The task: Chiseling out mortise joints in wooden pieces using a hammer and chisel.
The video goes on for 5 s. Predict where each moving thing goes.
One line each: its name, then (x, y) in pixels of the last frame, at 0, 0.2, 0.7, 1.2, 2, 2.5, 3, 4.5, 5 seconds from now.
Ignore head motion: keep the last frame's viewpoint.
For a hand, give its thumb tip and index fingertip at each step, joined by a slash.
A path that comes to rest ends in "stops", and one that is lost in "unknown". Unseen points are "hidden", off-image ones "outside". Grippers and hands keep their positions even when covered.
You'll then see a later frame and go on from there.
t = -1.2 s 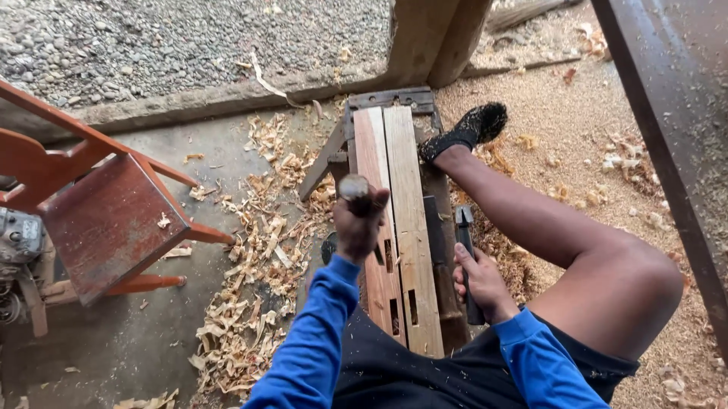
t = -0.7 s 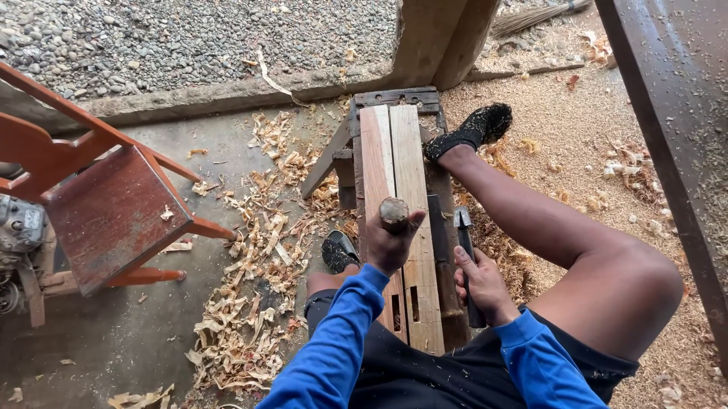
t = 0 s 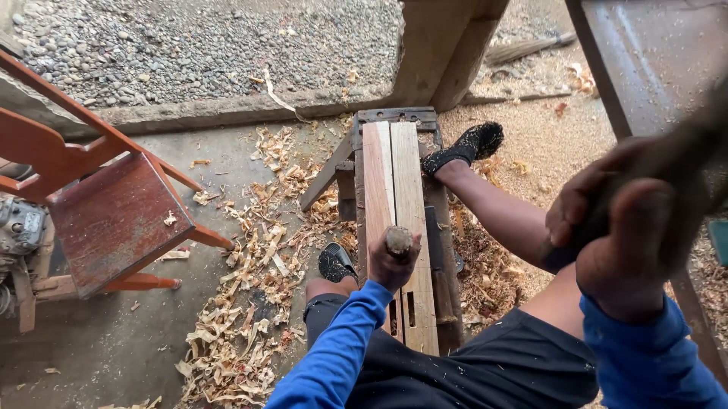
wooden-handled chisel: (398, 244) (396, 257) (396, 253) (405, 248) (390, 312) (391, 288) (393, 284) (405, 279) (399, 269)
claw hammer with black handle: (648, 176) (425, 253) (417, 266) (489, 296) (472, 302) (427, 344) (430, 330) (489, 310) (435, 327)
left hand: (420, 235)/(408, 239) (419, 242)/(408, 245) (417, 240)/(406, 237) (439, 243)/(422, 229) (416, 338)/(407, 327) (417, 325)/(411, 318) (412, 312)/(414, 310) (431, 271)/(418, 265) (417, 303)/(422, 296)
right hand: (548, 202)/(528, 194) (432, 267)/(447, 257) (481, 276)/(477, 264) (479, 308)/(471, 316) (474, 319)/(465, 322) (443, 361)/(450, 340) (440, 350)/(448, 325) (472, 318)/(472, 303) (442, 346)/(452, 332)

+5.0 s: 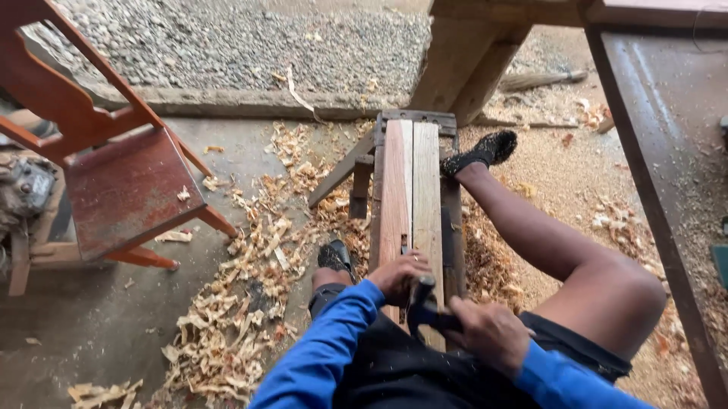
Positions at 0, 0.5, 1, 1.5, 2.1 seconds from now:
wooden-handled chisel: (407, 267) (403, 271) (434, 193) (401, 204) (404, 218)
claw hammer with black handle: (441, 320) (441, 311) (505, 280) (489, 266) (483, 253)
left hand: (423, 301)/(428, 294) (428, 301)/(427, 289) (462, 181)/(446, 186) (428, 201)/(414, 209) (427, 210)/(415, 212)
right hand: (447, 339)/(459, 325) (442, 327)/(456, 310) (491, 272)/(488, 279) (477, 263)/(472, 274) (480, 249)/(475, 257)

